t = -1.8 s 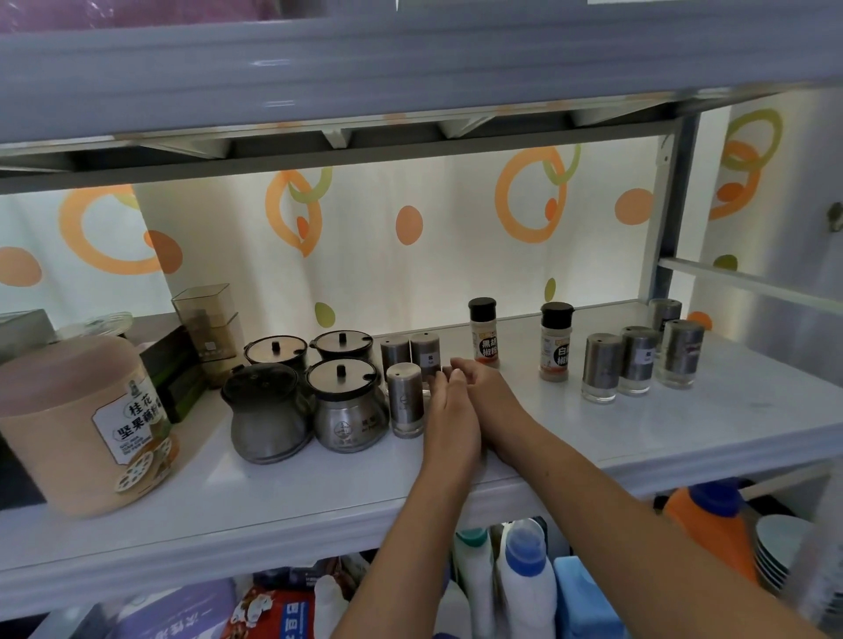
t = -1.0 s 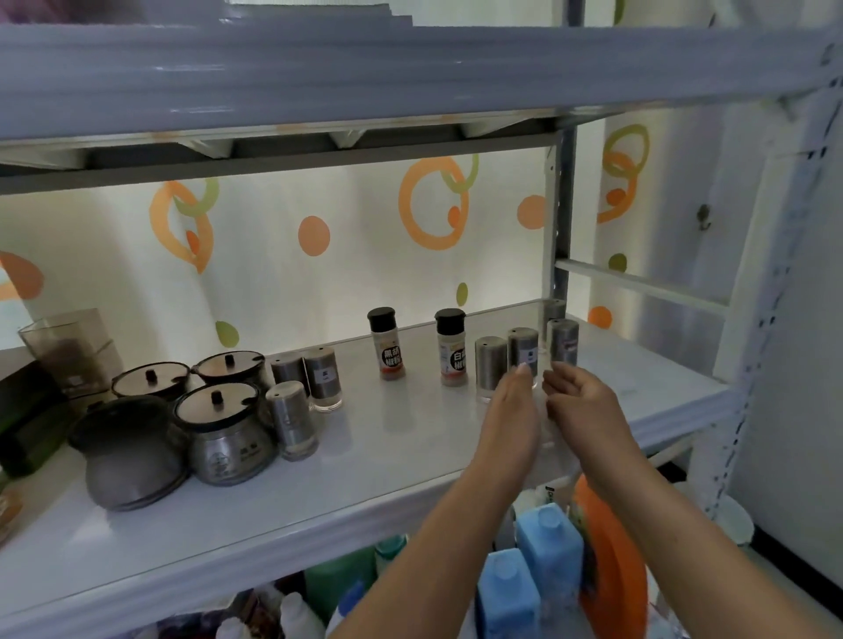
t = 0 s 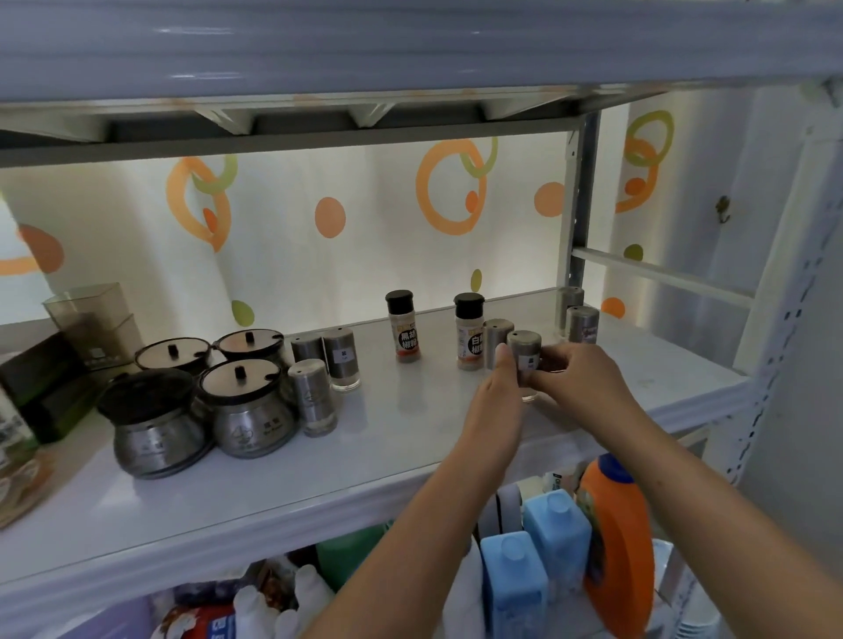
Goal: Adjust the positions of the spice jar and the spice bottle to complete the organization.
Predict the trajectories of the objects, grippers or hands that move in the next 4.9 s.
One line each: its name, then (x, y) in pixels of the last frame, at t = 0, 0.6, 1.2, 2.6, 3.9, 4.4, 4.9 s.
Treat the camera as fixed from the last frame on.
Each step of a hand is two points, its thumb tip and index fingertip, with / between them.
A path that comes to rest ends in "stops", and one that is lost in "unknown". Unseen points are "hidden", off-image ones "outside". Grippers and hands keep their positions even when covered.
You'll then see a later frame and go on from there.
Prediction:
steel spice shaker with white label: (524, 362) (391, 379) (355, 378) stops
plain steel spice shaker: (497, 343) (497, 343) (497, 343) (499, 352) (379, 350) (375, 351) (372, 344)
left hand: (503, 347)/(529, 354) (382, 381)/(403, 374) (347, 407)/(353, 383) (485, 380)/(496, 365) (416, 387)/(414, 357) stops
right hand: (515, 371)/(520, 358) (392, 395)/(388, 371) (346, 401)/(360, 371) (481, 318)/(517, 333) (359, 332)/(392, 336) (354, 330)/(386, 330) (374, 356)/(387, 359)

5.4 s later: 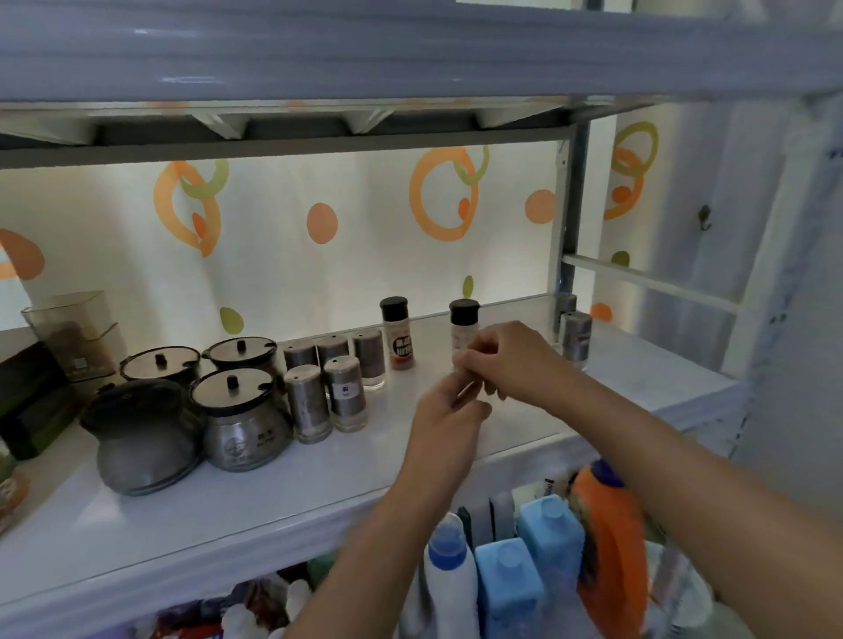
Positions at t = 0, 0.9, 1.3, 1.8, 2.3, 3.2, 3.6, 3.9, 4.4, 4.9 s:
steel spice shaker with red lettering: (576, 340) (569, 350) (522, 367) (443, 380) (385, 376) (379, 385) stops
black-capped black pepper bottle: (398, 333) (398, 333) (398, 333) (398, 333) (398, 333) (398, 333) (398, 333) (398, 333) (396, 337) (405, 351)
left hand: (482, 406)/(496, 366) (533, 394)/(529, 367) (493, 406)/(492, 379) (435, 409)/(444, 376) (387, 415)/(391, 375) (362, 415)/(374, 394) (365, 420)/(376, 398) (423, 423)/(430, 386) (446, 413)/(429, 368) (443, 415)/(428, 369)
right hand: (455, 352)/(463, 369) (559, 331)/(567, 333) (516, 348)/(519, 345) (429, 361)/(442, 344) (378, 379)/(392, 360) (372, 401)/(386, 373) (375, 396)/(391, 367) (393, 279)/(394, 262) (384, 325)/(386, 317) (390, 331)/(391, 321)

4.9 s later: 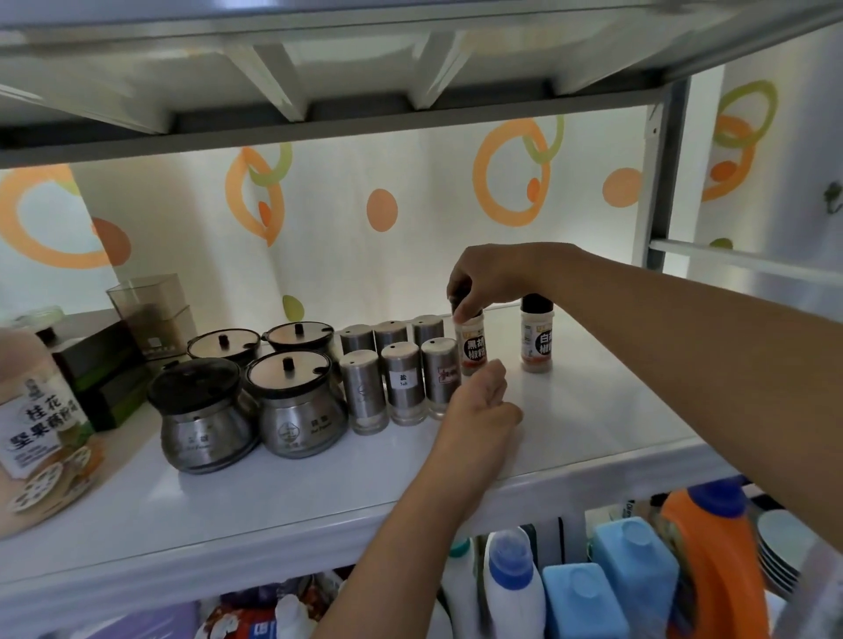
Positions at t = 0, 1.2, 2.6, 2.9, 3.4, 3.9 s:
black-capped black pepper bottle: (470, 339) (463, 320) stops
black-capped white pepper bottle: (536, 332) (536, 332) (497, 354) (493, 357) (489, 364) (486, 363)
left hand: (513, 413)/(495, 361) (508, 417)/(496, 362) (474, 427)/(484, 371) (471, 426)/(477, 369) (465, 431)/(472, 374) (469, 430)/(477, 378)
right hand: (452, 318)/(454, 307) (485, 261)/(496, 238) (484, 378)/(492, 356) (485, 381)/(493, 342) (479, 388)/(489, 358) (476, 391)/(491, 364)

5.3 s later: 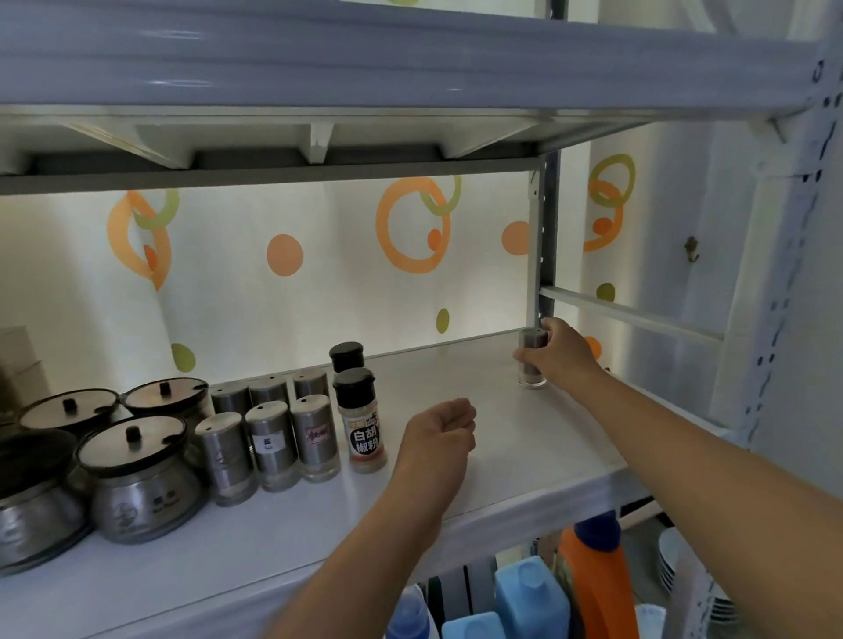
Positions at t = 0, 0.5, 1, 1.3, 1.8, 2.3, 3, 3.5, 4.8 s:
steel spice shaker with black label: (532, 357) (494, 377) (445, 404) (442, 406) (402, 418) (397, 418) (398, 420) (396, 419) (368, 421)
left hand: (458, 447)/(467, 406) (457, 450)/(460, 409) (397, 487)/(411, 426) (391, 487)/(405, 425) (349, 486)/(372, 451) (337, 494)/(366, 446) (332, 490)/(350, 439) (335, 490)/(351, 441) outside/(12, 571)
right hand: (511, 352)/(540, 326) (473, 373)/(491, 357) (423, 397)/(444, 374) (432, 375)/(445, 370) (396, 422)/(406, 393) (397, 439)/(397, 393) (392, 447)/(399, 399) (388, 450)/(394, 403) (78, 524)/(77, 549)

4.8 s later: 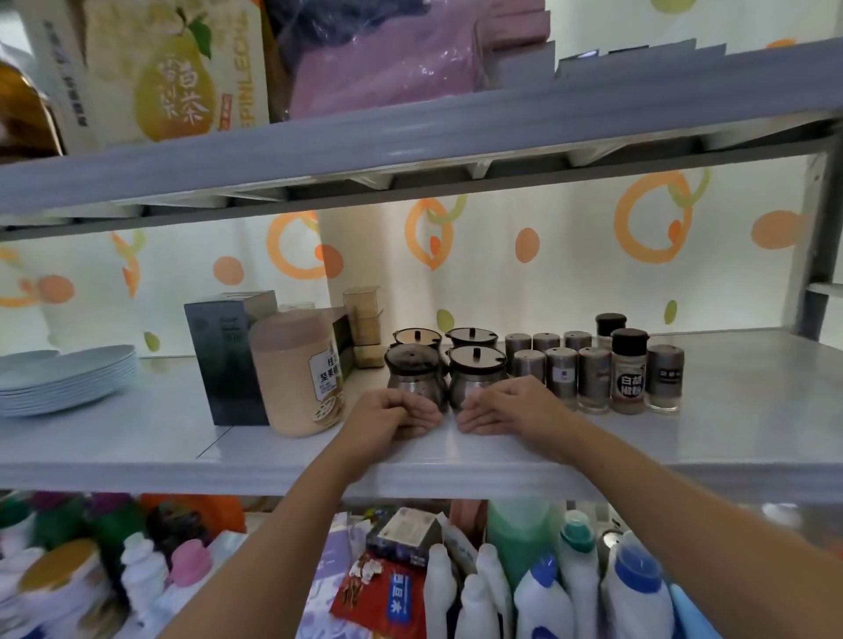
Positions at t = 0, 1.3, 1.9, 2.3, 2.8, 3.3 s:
left hand: (407, 417)/(432, 413) (512, 407)/(543, 395) (512, 411)/(537, 396) (509, 414)/(536, 396) stops
right hand: (471, 393)/(462, 410) (601, 384)/(581, 391) (605, 382)/(586, 395) (673, 381)/(644, 392) (673, 378)/(651, 393) (674, 386)/(641, 392)

